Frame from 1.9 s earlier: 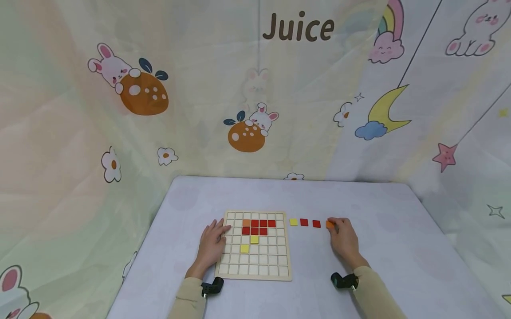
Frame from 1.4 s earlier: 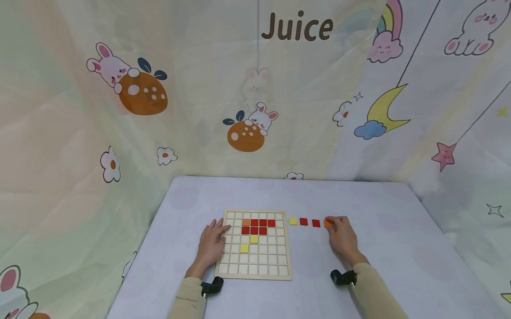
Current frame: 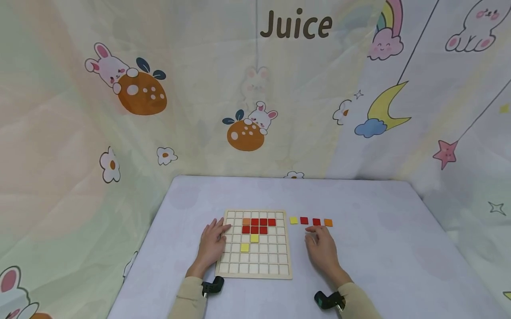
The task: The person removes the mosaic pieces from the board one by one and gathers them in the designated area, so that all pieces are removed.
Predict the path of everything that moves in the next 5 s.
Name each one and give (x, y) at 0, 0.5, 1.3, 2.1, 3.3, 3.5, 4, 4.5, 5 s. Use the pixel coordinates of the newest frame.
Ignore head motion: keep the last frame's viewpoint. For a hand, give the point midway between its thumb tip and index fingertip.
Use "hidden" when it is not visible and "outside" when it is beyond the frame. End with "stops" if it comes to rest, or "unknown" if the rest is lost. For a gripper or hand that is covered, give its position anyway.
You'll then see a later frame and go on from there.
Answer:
yellow square tile: (244, 248) (244, 248) (244, 248) (244, 248) (244, 247) (245, 247) (245, 247) (249, 245) (261, 244)
right hand: (309, 235) (293, 240) (269, 247) (252, 250) (246, 250) (246, 249) (245, 250) (250, 246) (262, 246)

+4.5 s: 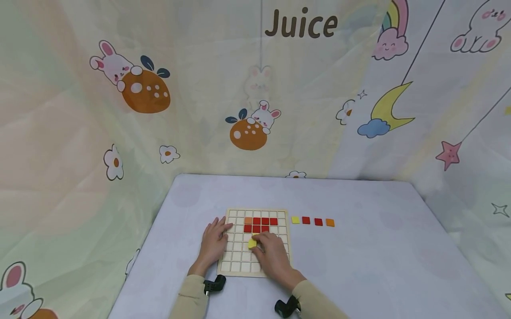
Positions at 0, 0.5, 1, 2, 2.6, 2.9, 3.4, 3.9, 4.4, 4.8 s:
yellow square tile: (252, 244) (263, 243) (276, 240) (297, 234) stops
right hand: (252, 245) (264, 245) (277, 242) (299, 237) (302, 235) (301, 235) (300, 234) (300, 234) (288, 238) (276, 241)

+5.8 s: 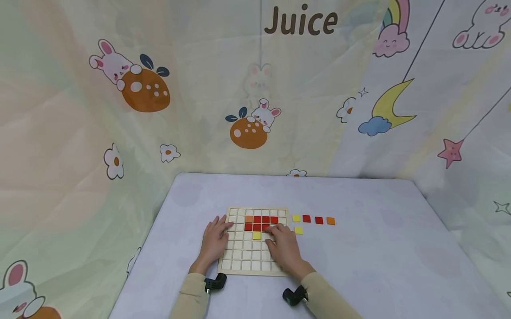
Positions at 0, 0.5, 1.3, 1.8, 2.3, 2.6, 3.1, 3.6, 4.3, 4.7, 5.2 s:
yellow square tile: (256, 236) (256, 236) (256, 235) (256, 236) (256, 236) (256, 236) (256, 235) (266, 234) (283, 234) (292, 233) (304, 231)
right hand: (266, 237) (261, 236) (259, 238) (259, 237) (258, 237) (256, 238) (257, 238) (266, 235) (284, 235) (293, 235) (304, 234)

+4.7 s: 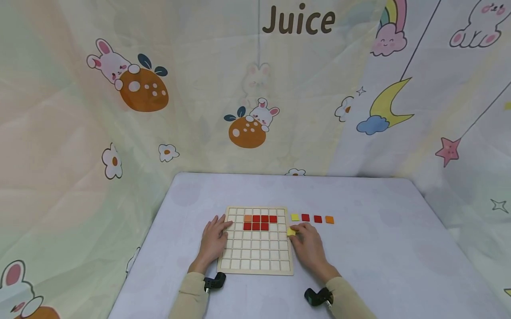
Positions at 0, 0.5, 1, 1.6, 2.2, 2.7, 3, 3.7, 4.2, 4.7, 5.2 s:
yellow square tile: (291, 232) (303, 230) (307, 230) stops
right hand: (292, 234) (303, 233) (308, 230) (310, 230) (311, 231) (308, 231) (300, 232) (275, 236) (271, 234) (268, 233) (266, 230)

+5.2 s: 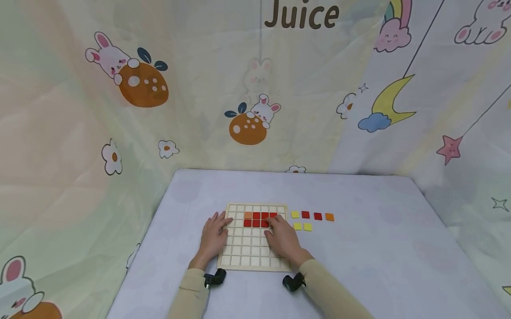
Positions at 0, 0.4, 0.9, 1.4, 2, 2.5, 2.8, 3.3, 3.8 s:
red square tile: (264, 224) (264, 224) (265, 224) (265, 224) (266, 224) (268, 228) (272, 230) (280, 234) (291, 234)
right hand: (266, 228) (264, 227) (265, 226) (264, 226) (266, 225) (270, 228) (273, 231) (282, 234) (293, 235)

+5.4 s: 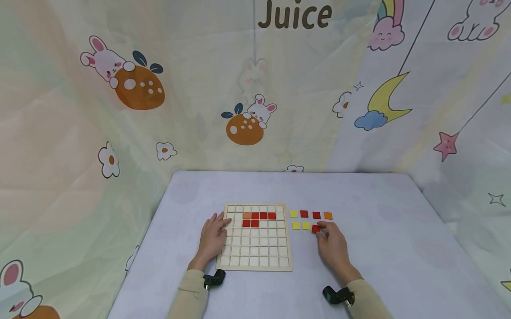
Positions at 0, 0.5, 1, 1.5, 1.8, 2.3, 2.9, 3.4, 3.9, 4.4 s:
right hand: (320, 230) (323, 229) (322, 228) (322, 228) (322, 228) (322, 228) (316, 225) (298, 220) (283, 215) (280, 215)

